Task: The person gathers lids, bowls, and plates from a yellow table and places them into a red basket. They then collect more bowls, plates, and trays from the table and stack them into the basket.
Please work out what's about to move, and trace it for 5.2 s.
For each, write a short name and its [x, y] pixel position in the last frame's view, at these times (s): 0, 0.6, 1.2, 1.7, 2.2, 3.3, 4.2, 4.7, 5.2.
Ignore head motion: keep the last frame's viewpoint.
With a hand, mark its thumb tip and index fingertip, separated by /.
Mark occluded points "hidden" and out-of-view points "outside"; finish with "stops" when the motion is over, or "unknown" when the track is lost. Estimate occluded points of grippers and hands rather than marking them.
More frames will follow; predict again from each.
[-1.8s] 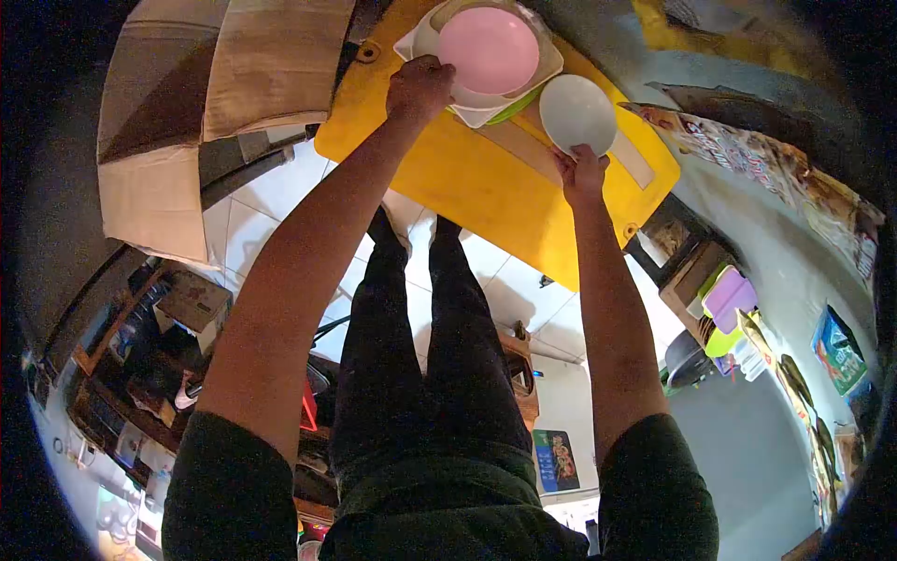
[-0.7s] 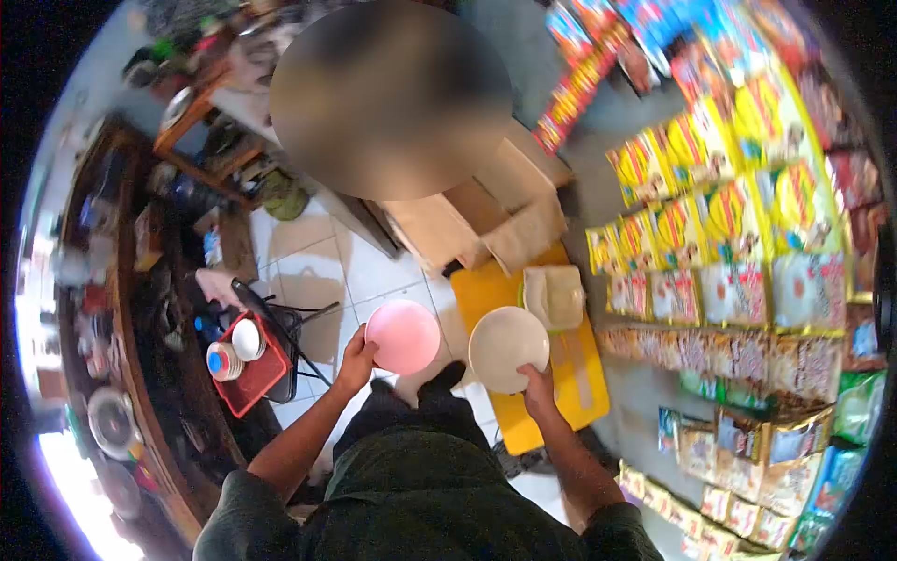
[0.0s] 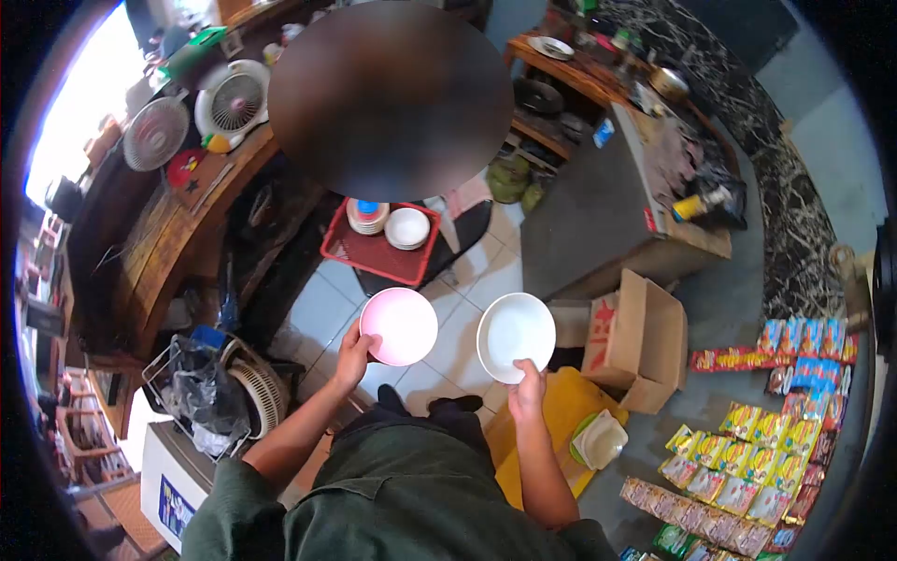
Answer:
pink bowl: [398, 325] [341, 289] [364, 245] [375, 258] [380, 252] [399, 235] [407, 227] stops
white bowl: [516, 337] [442, 271] [415, 230] [414, 229] [411, 231] [413, 220] hidden hidden hidden
left hand: [375, 336]/[377, 315] [321, 301]/[322, 290] [353, 246]/[348, 243] [365, 259]/[360, 258] [370, 252]/[366, 250] [394, 234]/[387, 234] [412, 235]/[386, 226] [423, 247]/[413, 224] [422, 249]/[413, 225]
right hand: [520, 361]/[530, 341] [451, 289]/[457, 274] [427, 235]/[434, 229] [424, 233]/[429, 228] [424, 234]/[430, 225] [426, 228]/[429, 218] stops

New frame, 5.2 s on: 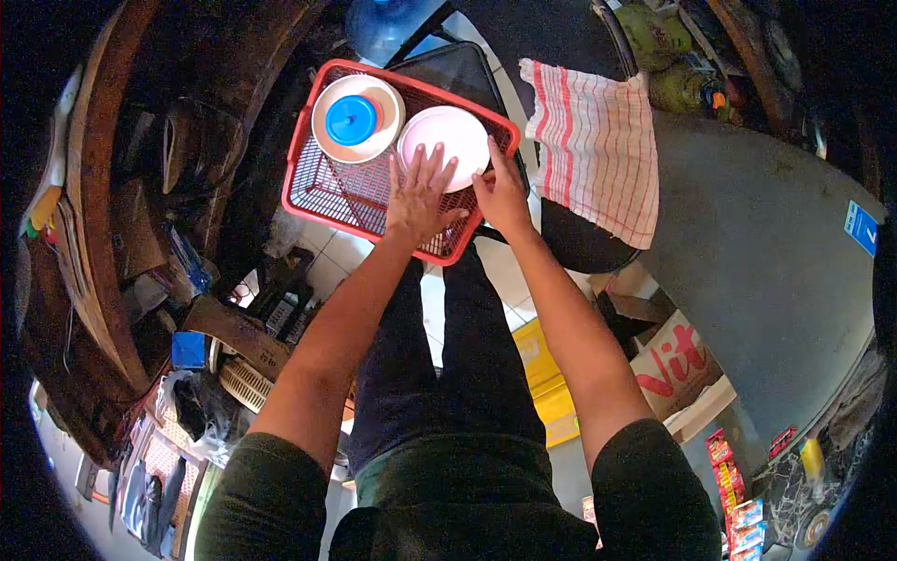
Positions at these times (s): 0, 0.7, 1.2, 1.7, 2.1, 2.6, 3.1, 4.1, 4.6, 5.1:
left hand: [466, 214]/[456, 157] [458, 214]/[453, 157] [416, 316]/[402, 262] [330, 442]/[310, 407] [385, 527]/[400, 515] [517, 539]/[522, 532] [543, 533]/[546, 527] [597, 436]/[606, 426] stops
right hand: [475, 178]/[493, 137] [477, 179]/[491, 143] [471, 250]/[475, 225] [452, 460]/[463, 438] outside/[503, 560] [513, 551]/[523, 544] [530, 525]/[536, 517] [583, 441]/[580, 435] [587, 440]/[585, 435] [584, 433]/[583, 430]

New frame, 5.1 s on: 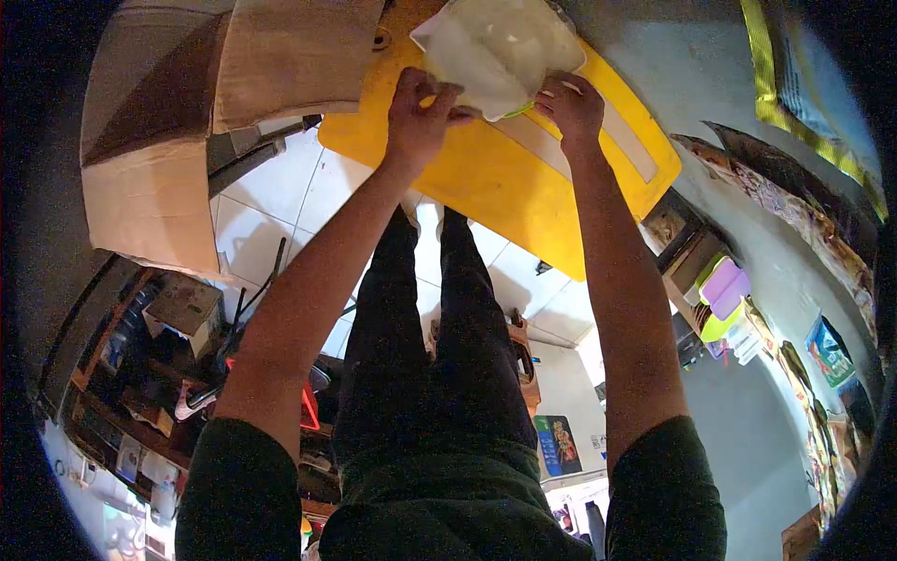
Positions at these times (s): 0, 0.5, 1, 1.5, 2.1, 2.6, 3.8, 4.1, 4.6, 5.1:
clear glass bowl: [479, 59] [440, 189] [345, 441] [294, 546] [346, 531] [321, 506] [257, 389] [254, 392] [255, 386] [255, 384]
clear scalloped glass plate: [519, 45] [536, 64] [536, 275] [274, 541] [293, 550] [257, 503] [249, 380] stops
left hand: [462, 93]/[438, 84] [399, 211]/[388, 204] [318, 426]/[294, 412] [286, 543]/[278, 534] [349, 533]/[348, 527] [333, 511]/[333, 505] [267, 399]/[270, 396] [267, 401]/[269, 402] [265, 396]/[274, 398] [261, 400]/[266, 403]
right hand: [552, 80]/[555, 73] [569, 87]/[581, 90] [565, 268]/[591, 219] [282, 554]/[238, 525] [296, 560]/[277, 551] [262, 510]/[248, 498] [244, 379]/[240, 369] stops

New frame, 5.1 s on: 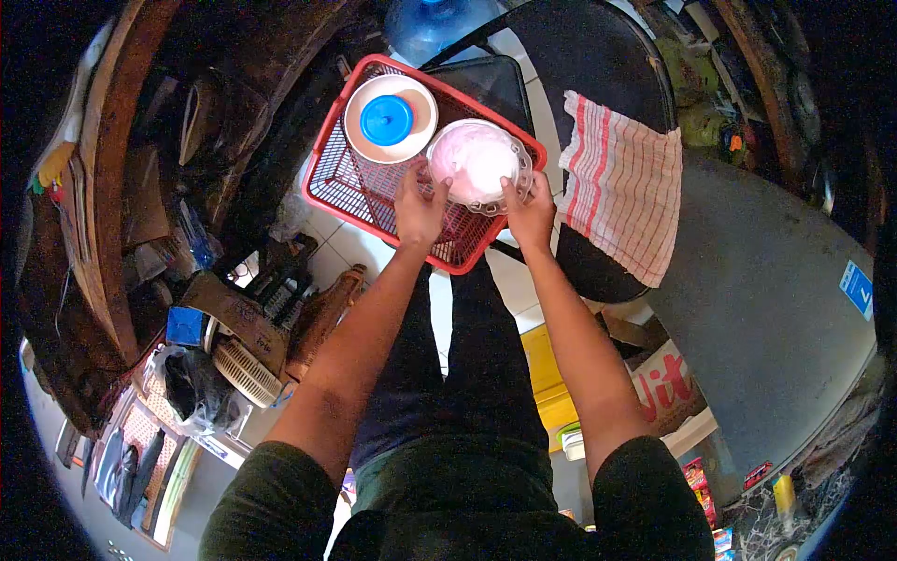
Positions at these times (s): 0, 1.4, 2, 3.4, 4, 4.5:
left hand: [449, 179]/[425, 162] [445, 212]/[416, 176] [307, 405]/[293, 370] [506, 551]/[514, 545] [541, 528]/[544, 521] [573, 464]/[574, 459]
right hand: [503, 181]/[519, 173] [507, 211]/[526, 182] [505, 452]/[525, 444] [498, 546]/[503, 539] [536, 517]/[539, 507] [562, 450]/[558, 447]

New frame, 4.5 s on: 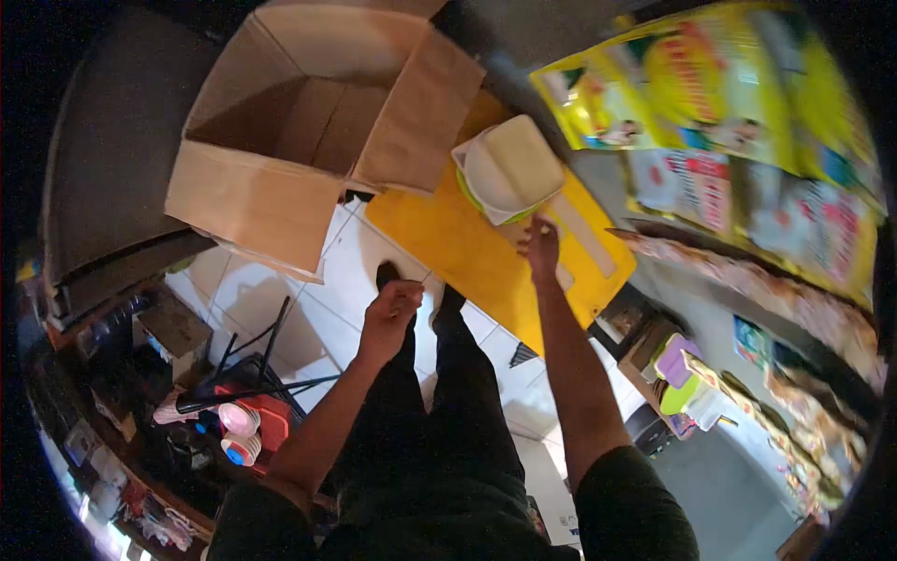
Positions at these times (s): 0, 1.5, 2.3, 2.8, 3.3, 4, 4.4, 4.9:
cream rectangular tray: [524, 160] [433, 275] [365, 354] [276, 433] [265, 506] [255, 520] [250, 525] [261, 510]
cream rectangular tray: hidden [521, 169] [491, 294] [349, 395] [218, 501] [175, 469] [197, 495] [248, 541]
left hand: [421, 301]/[421, 292] [427, 288]/[422, 282] [361, 400]/[333, 348] [287, 512]/[253, 491] [279, 547]/[263, 544] [253, 554]/[252, 549] outside/[254, 557] [261, 556]/[262, 551]
right hand: [528, 216]/[535, 215] [532, 205]/[530, 209] [527, 316]/[534, 275] [391, 406]/[368, 365] [212, 511]/[205, 490] [157, 468]/[156, 446] [181, 494]/[181, 479] [222, 527]/[225, 517]

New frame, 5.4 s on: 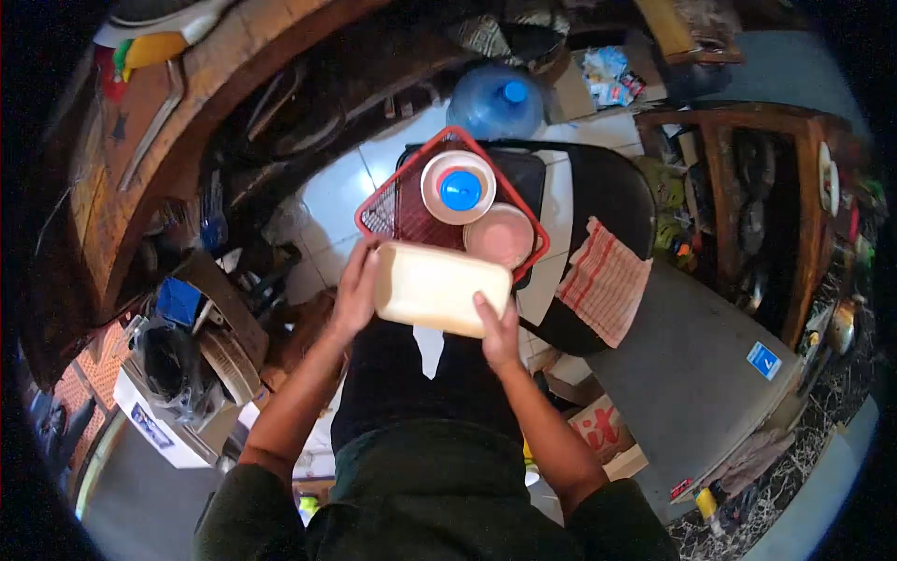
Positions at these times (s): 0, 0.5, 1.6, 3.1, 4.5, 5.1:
cream rectangular tray: [442, 289] [568, 225] [570, 221] [434, 167] [439, 167] [442, 167]
cream rectangular tray: [442, 289] [568, 225] [570, 221] [431, 163] [436, 161] [439, 161]
left hand: [380, 252]/[384, 237] [414, 151]/[430, 160] [429, 158]/[444, 166] [398, 193]/[416, 194] [424, 180]/[421, 172] [418, 180]/[420, 167]
right hand: [482, 296]/[481, 283] [598, 248]/[599, 240] [601, 240]/[601, 233] [451, 169]/[429, 152] [458, 161]/[450, 149] [458, 165]/[454, 146]

